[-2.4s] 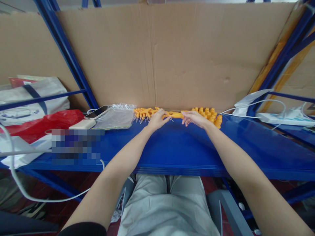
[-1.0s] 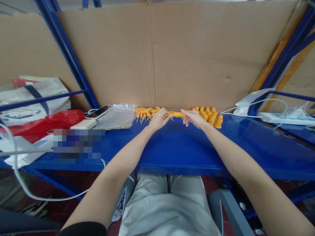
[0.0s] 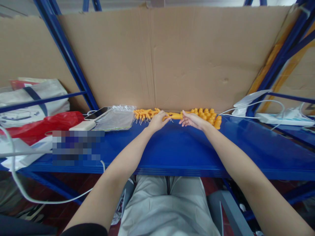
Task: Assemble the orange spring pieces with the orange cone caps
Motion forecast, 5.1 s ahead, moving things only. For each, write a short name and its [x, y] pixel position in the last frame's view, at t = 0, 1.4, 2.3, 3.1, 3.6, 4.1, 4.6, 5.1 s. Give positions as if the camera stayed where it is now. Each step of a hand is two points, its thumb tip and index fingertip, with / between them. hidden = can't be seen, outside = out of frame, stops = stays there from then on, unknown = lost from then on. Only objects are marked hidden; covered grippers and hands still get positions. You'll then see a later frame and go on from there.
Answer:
orange corkscrew spring piece: [168, 117] [183, 113] [182, 114] [182, 114] [182, 114] [182, 114] [182, 114] hidden
orange corkscrew spring piece: hidden [171, 114] [171, 115] [170, 103] [165, 108] [164, 114] [166, 126] [167, 117]
orange cone cap: hidden hidden hidden [200, 113] [187, 114] [182, 126] [182, 125] [183, 119]
left hand: [169, 118]/[168, 118] [168, 123]/[173, 119] [168, 121]/[170, 121] [168, 108]/[172, 107] [166, 105]/[166, 104] [168, 112]/[164, 116] [170, 126]/[167, 126] [166, 119]/[165, 120]
right hand: [179, 111]/[181, 119] [183, 120]/[182, 117] [199, 116]/[195, 112] [199, 114]/[197, 112] [185, 115]/[184, 110] [180, 128]/[182, 125] [181, 127]/[181, 124] [184, 122]/[181, 118]

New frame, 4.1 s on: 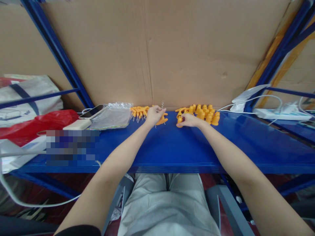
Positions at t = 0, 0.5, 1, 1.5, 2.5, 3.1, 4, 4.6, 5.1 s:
orange corkscrew spring piece: [162, 111] [164, 123] [164, 114] [165, 114] [167, 116] stops
orange cone cap: [180, 123] [180, 122] [181, 116] [179, 115] stops
left hand: [166, 109]/[162, 113] [168, 123]/[164, 123] [164, 116]/[162, 117] [161, 116]/[160, 115] [166, 117]/[168, 115] stops
right hand: [178, 125]/[180, 122] [179, 124]/[179, 121] [182, 119]/[179, 115] [178, 118]/[175, 114] [176, 118]/[172, 115] [176, 118]/[173, 111] [177, 113]/[179, 114] [177, 111]/[179, 115] [177, 115]/[176, 112]

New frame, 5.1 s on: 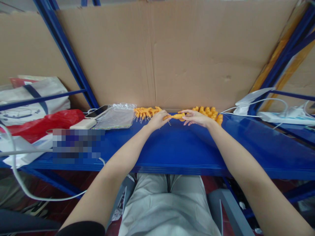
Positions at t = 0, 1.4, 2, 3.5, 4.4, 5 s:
orange corkscrew spring piece: [169, 117] [169, 116] [171, 112] [179, 111] stops
orange cone cap: [180, 116] [179, 115] [183, 110] [178, 117] stops
left hand: [170, 118]/[170, 118] [170, 117]/[170, 117] [168, 114]/[169, 105] [170, 126]/[172, 121] [162, 121]/[168, 119] [164, 121]/[167, 121]
right hand: [180, 117]/[179, 114] [181, 109]/[180, 116] [184, 108]/[185, 109] [201, 112]/[197, 107] [196, 112]/[194, 109] [194, 109]/[195, 105]

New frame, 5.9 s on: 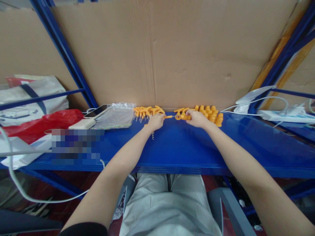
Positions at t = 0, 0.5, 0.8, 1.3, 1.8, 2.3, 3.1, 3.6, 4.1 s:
orange cone cap: [186, 117] [184, 117] [183, 115] stops
left hand: [163, 118]/[165, 116] [165, 118]/[167, 115] [166, 116]/[168, 114] [168, 118]/[169, 116] [169, 116]/[168, 116] [169, 116]/[167, 116] [171, 117]/[167, 119] stops
right hand: [186, 120]/[184, 116] [185, 119]/[182, 116] [184, 117]/[180, 113] [183, 119]/[181, 113] [182, 113]/[183, 116] [181, 117]/[182, 115] [183, 119]/[182, 111] [184, 117]/[181, 111] [182, 117]/[181, 114]

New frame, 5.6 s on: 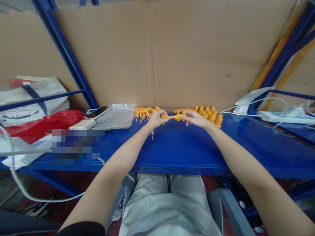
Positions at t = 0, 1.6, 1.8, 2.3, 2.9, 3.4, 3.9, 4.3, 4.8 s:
orange corkscrew spring piece: [168, 117] [171, 117] [172, 118] [171, 117] [169, 113] [172, 108] [172, 112] stops
orange cone cap: [179, 117] [184, 117] [185, 118] [182, 116] [181, 113] [175, 115] [173, 117] stops
orange corkscrew spring piece: [152, 132] [152, 132] [152, 132] [152, 132] [152, 132] [152, 132] [153, 132] [160, 129] [165, 126]
left hand: [170, 119]/[167, 117] [174, 118]/[172, 116] [174, 119]/[173, 117] [175, 119]/[171, 118] [169, 114]/[169, 108] [154, 126]/[160, 126] [151, 129]/[159, 127] [154, 128]/[160, 127] [159, 128]/[160, 129]
right hand: [179, 116]/[180, 118] [187, 109]/[184, 119] [186, 114]/[185, 119] [186, 109]/[185, 117] [179, 109]/[182, 111] [174, 114]/[173, 112] [172, 120]/[169, 112] [198, 113]/[197, 110] [201, 116]/[203, 115]

